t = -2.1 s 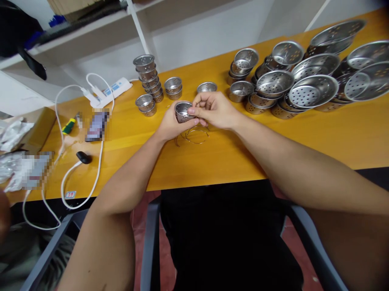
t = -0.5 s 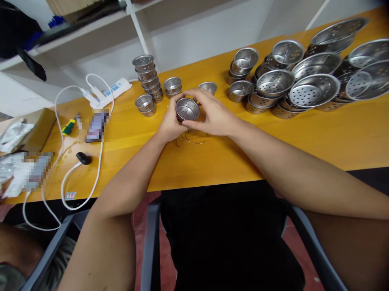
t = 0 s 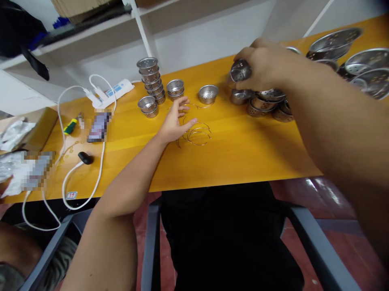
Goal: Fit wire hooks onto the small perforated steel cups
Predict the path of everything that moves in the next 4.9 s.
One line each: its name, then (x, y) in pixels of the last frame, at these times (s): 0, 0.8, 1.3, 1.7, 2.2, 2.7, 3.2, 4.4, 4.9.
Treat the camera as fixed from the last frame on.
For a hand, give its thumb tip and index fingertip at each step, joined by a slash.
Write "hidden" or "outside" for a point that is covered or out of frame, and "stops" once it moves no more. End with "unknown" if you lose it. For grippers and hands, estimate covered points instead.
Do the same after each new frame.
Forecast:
small perforated steel cup: (240, 71) (243, 80) (245, 86) stops
small perforated steel cup: (208, 95) (207, 95) (185, 104) (175, 105) (175, 104) (176, 104) (178, 106) (183, 104) (183, 108)
thin curved wire hook: hidden hidden hidden (195, 128) (192, 130) (194, 118) (192, 94) (205, 88) (204, 88)
left hand: (194, 123)/(187, 99) (189, 118)/(183, 98) (193, 121)/(179, 93) (188, 111)/(171, 93) (186, 113)/(171, 94) (185, 114)/(170, 93) (189, 118)/(176, 97) (194, 118)/(179, 92) (195, 120)/(180, 98)
right hand: (232, 88)/(234, 61) (214, 97)/(209, 92) (190, 113)/(187, 114) (196, 135)/(192, 115) (201, 127)/(198, 130) (198, 118)/(199, 120) (193, 106)/(199, 101) (198, 93)/(203, 95) (196, 95)/(200, 93)

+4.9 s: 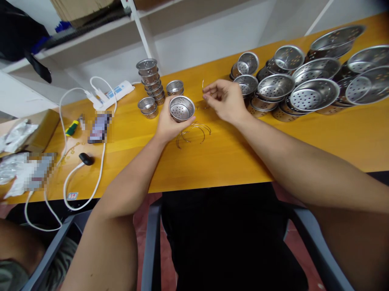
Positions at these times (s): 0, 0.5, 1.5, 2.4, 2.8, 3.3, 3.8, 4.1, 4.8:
thin curved wire hook: (203, 88) (202, 89) (195, 102) (193, 106) (189, 109) (189, 113) (190, 110) (189, 106) (189, 109)
right hand: (195, 95)/(199, 94) (197, 92)/(198, 91) (193, 107)/(189, 105) (191, 108)/(188, 103) (186, 109)/(189, 110) (188, 116)/(194, 112) (188, 114)/(191, 112) (184, 114)/(192, 107) (187, 127)/(181, 99)

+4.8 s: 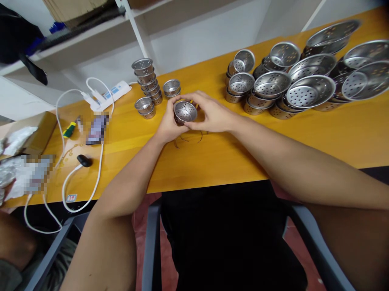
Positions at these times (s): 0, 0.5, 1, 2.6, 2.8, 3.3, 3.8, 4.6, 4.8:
small perforated steel cup: (185, 112) (243, 70) (240, 76) (248, 74) stops
small perforated steel cup: (143, 104) (143, 104) (143, 104) hidden (152, 103) (152, 101) (156, 103) (155, 103) (154, 101)
small perforated steel cup: (146, 113) (146, 113) (146, 113) hidden (157, 112) (160, 112) (162, 116) stops
right hand: (184, 127)/(177, 99) (233, 89)/(239, 59) (230, 89)/(242, 65) (202, 90)/(196, 76) (203, 91)/(196, 79) (199, 94)/(194, 85) (196, 104)/(195, 102) stops

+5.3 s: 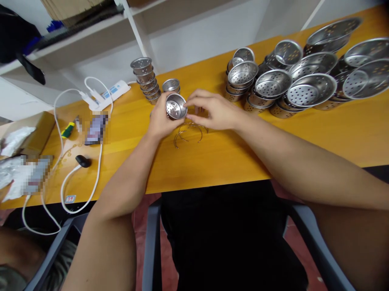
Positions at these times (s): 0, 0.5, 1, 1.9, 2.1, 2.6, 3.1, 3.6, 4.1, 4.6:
thin curved wire hook: hidden hidden hidden hidden (194, 125) (195, 126) (199, 126) (198, 125) (197, 112) (196, 108)
left hand: (188, 119)/(174, 95) (187, 124)/(185, 103) (194, 126)/(183, 101) (189, 119)/(176, 97) (186, 116)/(173, 95) (186, 117)/(173, 95) (186, 117)/(174, 96) (184, 117)/(172, 97) (184, 118)/(174, 97) (185, 120)/(176, 97)
right hand: (186, 117)/(180, 110) (188, 127)/(182, 128) (186, 125)/(184, 127) (191, 110)/(187, 108) (196, 128)/(198, 125) (203, 124)/(202, 128) (207, 129)/(207, 129) (205, 127)/(208, 126) (202, 117)/(197, 114) (195, 108)/(195, 111)

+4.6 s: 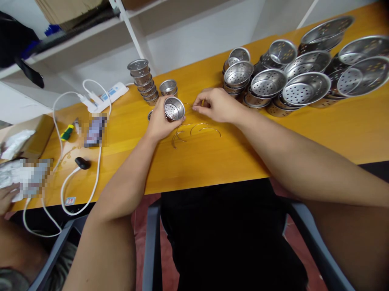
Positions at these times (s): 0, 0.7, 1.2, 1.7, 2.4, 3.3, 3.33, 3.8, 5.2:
thin curved wire hook: (194, 108) (193, 109) (193, 94) (201, 84) (196, 89) (187, 109) (187, 109) (192, 100) (188, 105)
left hand: (183, 120)/(174, 98) (187, 125)/(179, 103) (188, 121)/(176, 98) (183, 114)/(166, 93) (184, 117)/(169, 96) (182, 121)/(171, 100) (182, 121)/(171, 100) (184, 121)/(170, 99) (194, 130)/(178, 101)
right hand: (193, 109)/(193, 111) (196, 107)/(192, 110) (194, 95)/(194, 88) (198, 91)/(195, 94) (185, 94)/(192, 88) (185, 111)/(185, 113) (185, 111)/(186, 113) (191, 102)/(192, 104) (178, 106)/(180, 102)

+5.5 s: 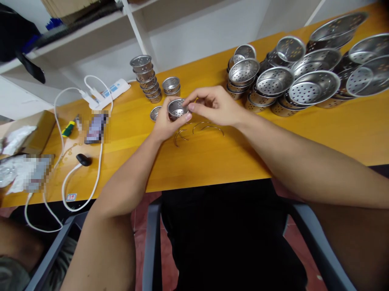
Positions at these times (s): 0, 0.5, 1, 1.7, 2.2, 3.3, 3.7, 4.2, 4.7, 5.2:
small perforated steel cup: (177, 109) (179, 111) (179, 110) (181, 110) (180, 108) (189, 101) (201, 99) (212, 88) stops
small perforated steel cup: (156, 113) (156, 113) (156, 113) (156, 113) (156, 113) (156, 113) (156, 113) (162, 112) (164, 111) (166, 104)
thin curved wire hook: (184, 105) (185, 111) (184, 112) (186, 113) (184, 106) (189, 99) hidden hidden hidden hidden
left hand: (188, 121)/(181, 102) (192, 126)/(182, 103) (193, 124)/(181, 101) (194, 125)/(181, 101) (191, 121)/(178, 98) (191, 119)/(180, 93) (189, 116)/(182, 97) (175, 109)/(161, 93) (172, 116)/(159, 100) (175, 111)/(161, 94)
right hand: (180, 109)/(183, 108) (182, 118)/(188, 112) (179, 120)/(188, 114) (179, 124)/(189, 115) (181, 119)/(182, 103) (184, 117)/(182, 89) (194, 111)/(198, 92) (184, 114)/(179, 104) (189, 109)/(189, 99) (196, 126)/(193, 118)

